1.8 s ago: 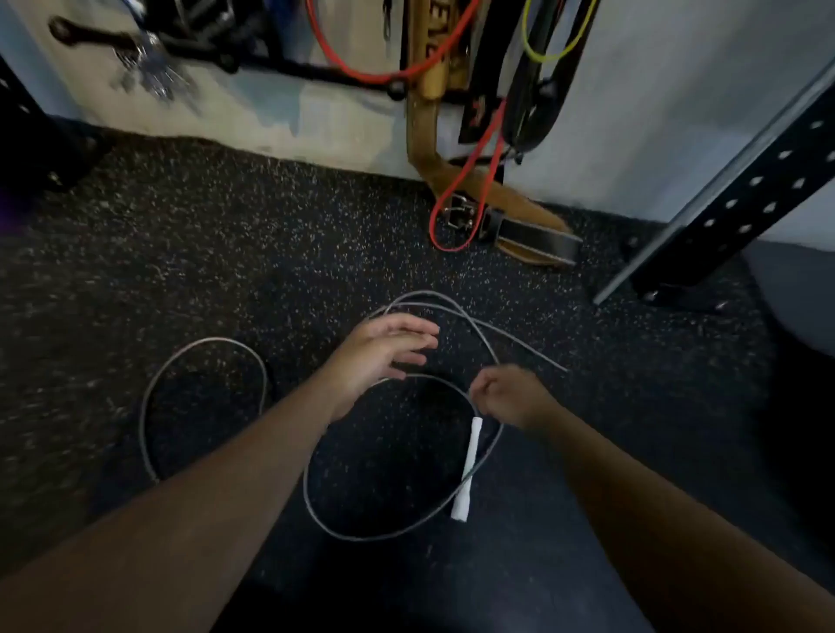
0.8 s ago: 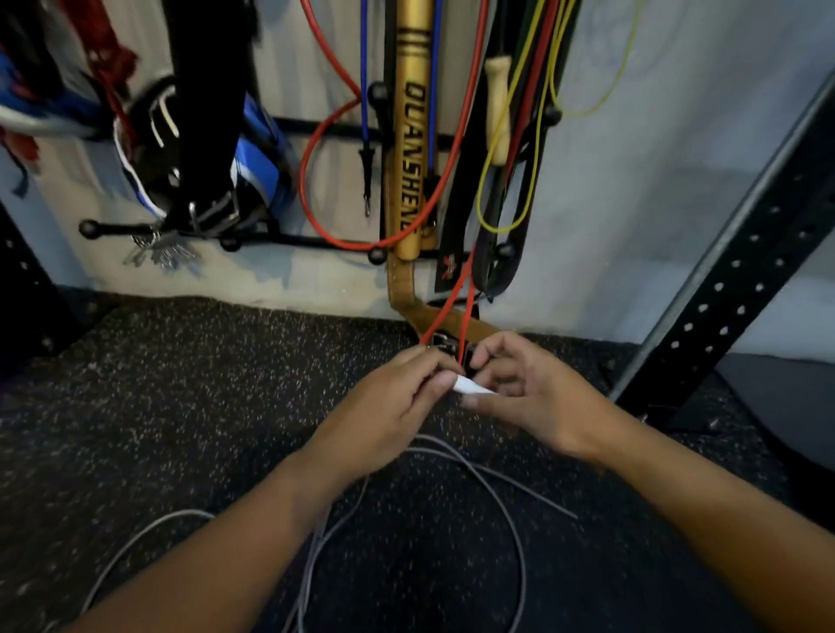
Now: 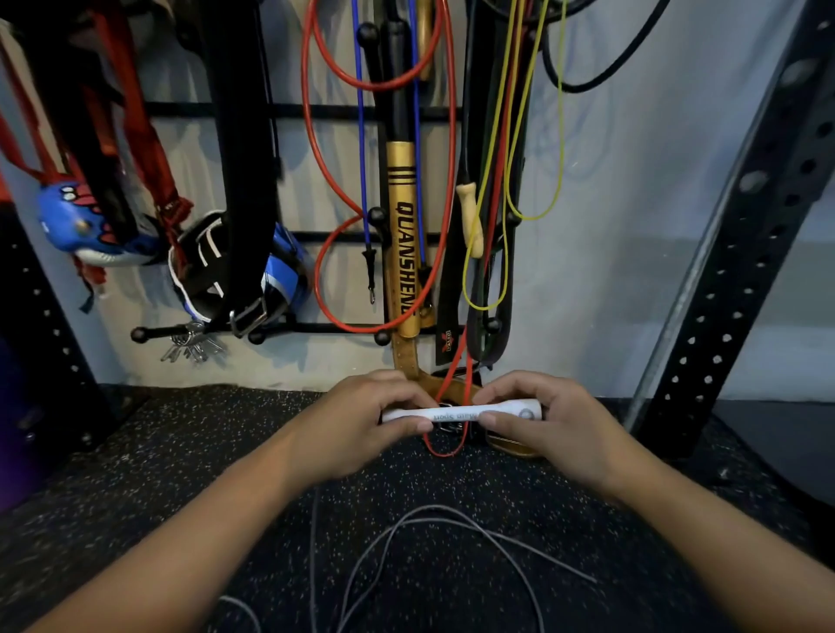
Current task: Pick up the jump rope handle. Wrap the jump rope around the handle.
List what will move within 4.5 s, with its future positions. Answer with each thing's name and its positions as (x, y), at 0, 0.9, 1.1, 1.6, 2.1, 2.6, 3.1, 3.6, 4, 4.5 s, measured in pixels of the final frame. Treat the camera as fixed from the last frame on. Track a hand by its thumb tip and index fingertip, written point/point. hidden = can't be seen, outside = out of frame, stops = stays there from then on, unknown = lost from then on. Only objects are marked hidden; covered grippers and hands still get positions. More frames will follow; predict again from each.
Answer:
gray jump rope with white handle: (462, 414) (488, 311) (424, 282) (437, 356) (390, 342) (389, 313) (405, 312) (403, 380) (412, 393) (408, 301)
left hand: (431, 424)/(442, 413) (455, 363)/(450, 343) (428, 333)/(422, 318) (432, 330)/(350, 229) (400, 311)/(412, 294) (375, 284)/(378, 270) (393, 282)/(355, 222) (453, 334)/(472, 329) (474, 311)/(489, 332) (342, 248)/(373, 246)
right hand: (483, 417)/(479, 405) (421, 431)/(410, 413) (414, 400)/(399, 391) (467, 352)/(457, 383) (498, 339)/(483, 371) (430, 352)/(418, 351) (455, 332)/(447, 339) (477, 315)/(465, 312) (484, 305)/(465, 305) (489, 306)/(453, 341)

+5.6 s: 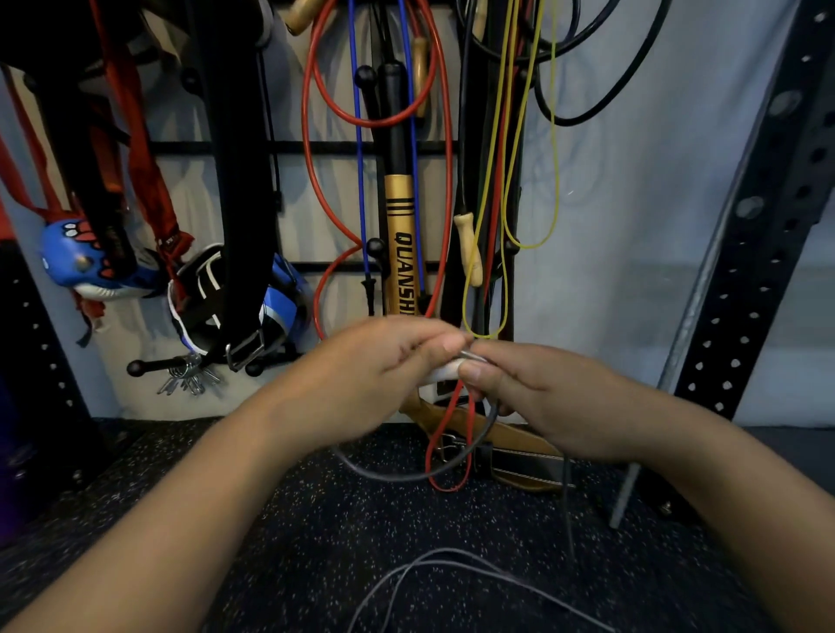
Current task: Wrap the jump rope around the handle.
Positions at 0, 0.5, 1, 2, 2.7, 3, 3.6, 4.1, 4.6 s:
gray jump rope with white handle: (441, 373) (418, 353) (406, 346) (425, 395) (423, 454) (415, 402) (428, 327) (439, 392) (423, 452)
left hand: (459, 338)/(473, 363) (407, 302)/(432, 333) (361, 282)/(389, 265) (403, 332)/(394, 274) (458, 358)/(477, 378) (408, 300)/(432, 311) (335, 309)/(382, 300) (416, 297)/(433, 289) (507, 363)/(498, 404)
right hand: (461, 366)/(459, 394) (518, 325)/(530, 374) (456, 393)/(436, 390) (476, 365)/(464, 382) (464, 370)/(452, 361) (485, 357)/(476, 348) (502, 323)/(453, 359) (474, 354)/(489, 399) (447, 409)/(464, 423)

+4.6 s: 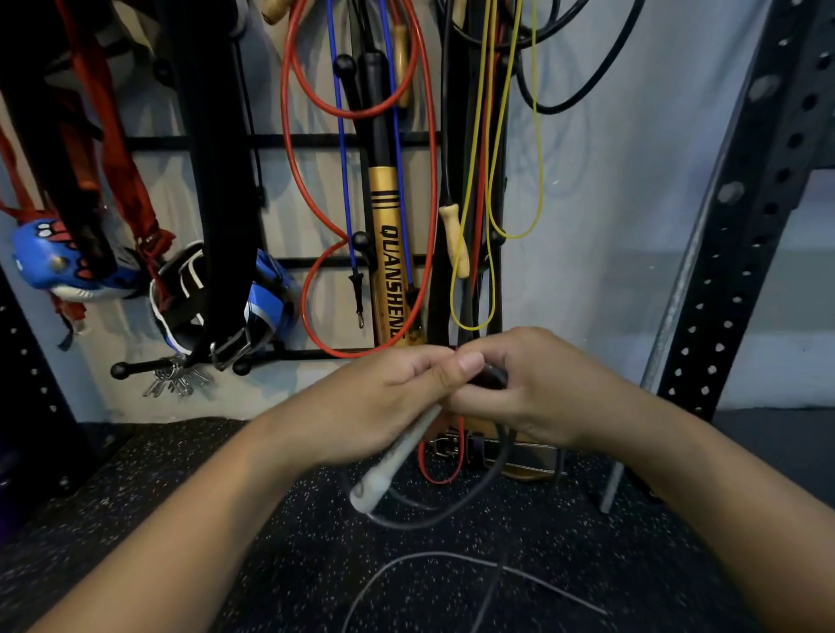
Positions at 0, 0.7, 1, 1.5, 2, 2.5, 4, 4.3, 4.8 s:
gray jump rope with white handle: (407, 444) (389, 382) (385, 359) (439, 341) (469, 379) (453, 427) (420, 341) (391, 400) (424, 413)
left hand: (488, 352)/(483, 394) (362, 276)/(382, 303) (339, 290)/(360, 301) (384, 319)/(398, 316) (421, 345)/(383, 246) (476, 411)/(472, 327) (384, 331)/(395, 306) (449, 395)/(452, 339) (466, 377)/(432, 409)
right hand: (430, 400)/(448, 413) (522, 317)/(460, 375) (430, 370)/(411, 347) (473, 303)/(467, 328) (461, 325)/(486, 352) (419, 361)/(444, 334) (471, 293)/(468, 323) (414, 347)/(433, 369) (465, 312)/(467, 329)

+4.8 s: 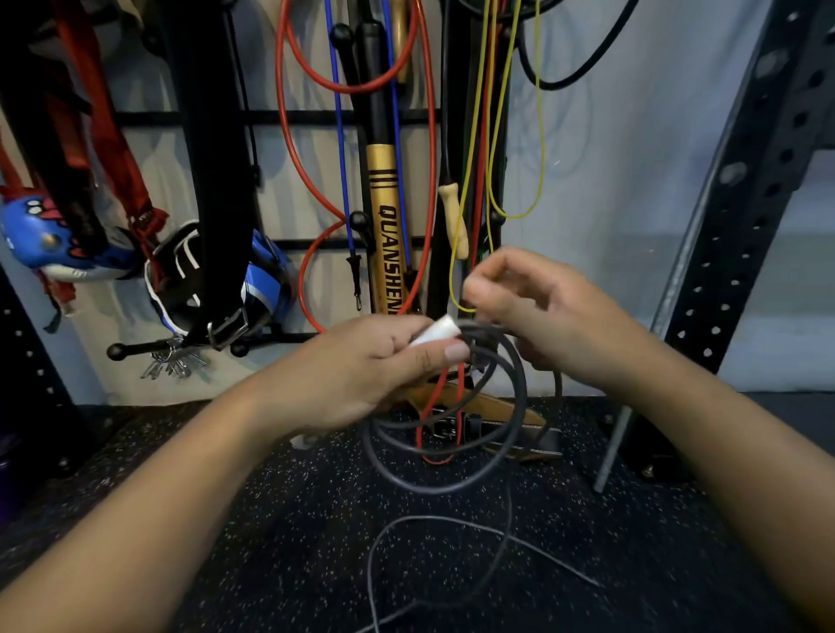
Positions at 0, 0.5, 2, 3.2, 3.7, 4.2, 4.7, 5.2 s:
gray jump rope with white handle: (424, 385) (383, 326) (440, 366) (394, 245) (361, 286) (374, 330) (370, 291) (436, 304)
left hand: (467, 349)/(432, 382) (335, 223)/(367, 267) (466, 352)/(459, 248) (354, 238)/(366, 235) (378, 223)/(392, 215) (442, 268)/(388, 319) (279, 189)/(333, 238) (412, 267)/(432, 287)
right hand: (466, 284)/(467, 303) (530, 287)/(444, 335) (388, 289)/(425, 283) (473, 220)/(446, 266) (404, 259)/(411, 286) (474, 224)/(470, 254) (444, 279)/(382, 302) (471, 266)/(461, 287)

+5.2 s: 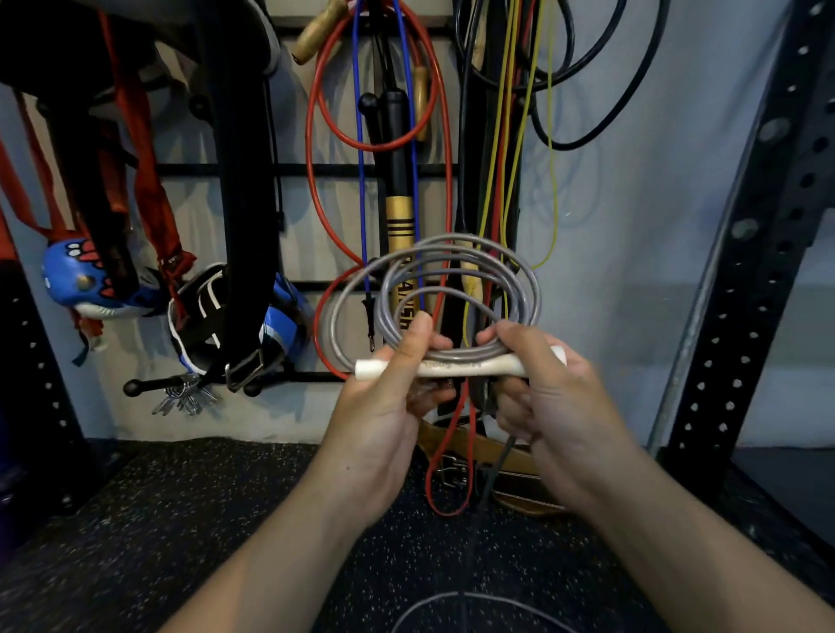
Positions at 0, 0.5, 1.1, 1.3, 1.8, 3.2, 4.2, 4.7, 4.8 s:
gray jump rope with white handle: (457, 362) (492, 431) (517, 447) (484, 390) (398, 276) (405, 483) (432, 402) (489, 387) (492, 385)
left hand: (435, 327)/(453, 346) (488, 443)/(473, 244) (523, 425)/(519, 350) (489, 373)/(478, 327) (366, 276)/(364, 269) (483, 393)/(461, 403) (322, 300)/(353, 330) (387, 327)/(421, 368) (412, 334)/(432, 373)
right hand: (491, 324)/(482, 345) (473, 408)/(476, 412) (474, 358)/(493, 340) (522, 287)/(500, 333) (450, 334)/(423, 347) (481, 403)/(471, 387) (483, 495)/(445, 388) (453, 350)/(446, 379) (461, 348)/(467, 387)

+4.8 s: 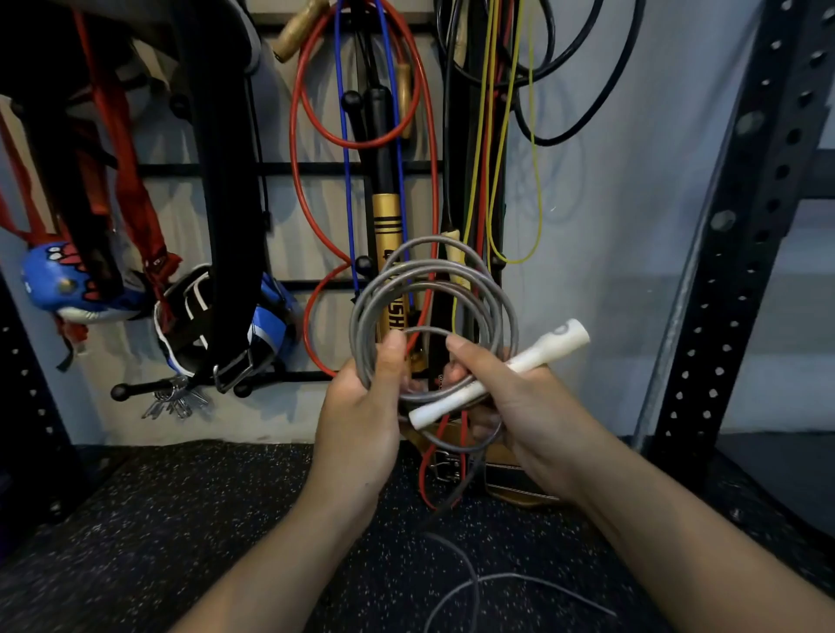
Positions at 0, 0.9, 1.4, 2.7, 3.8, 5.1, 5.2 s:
gray jump rope with white handle: (476, 378) (440, 382) (449, 412) (412, 351) (387, 406) (490, 365) (495, 373)
left hand: (397, 330)/(417, 368) (427, 384)/(424, 353) (429, 402)/(443, 377) (432, 408)/(414, 371) (380, 313)/(373, 371) (433, 349)/(417, 320) (428, 351)/(383, 277)
right hand: (445, 343)/(451, 380) (426, 411)/(452, 420) (438, 436)/(451, 433) (463, 336)/(458, 383) (499, 313)/(468, 339) (494, 320)/(474, 367) (484, 330)/(472, 375)

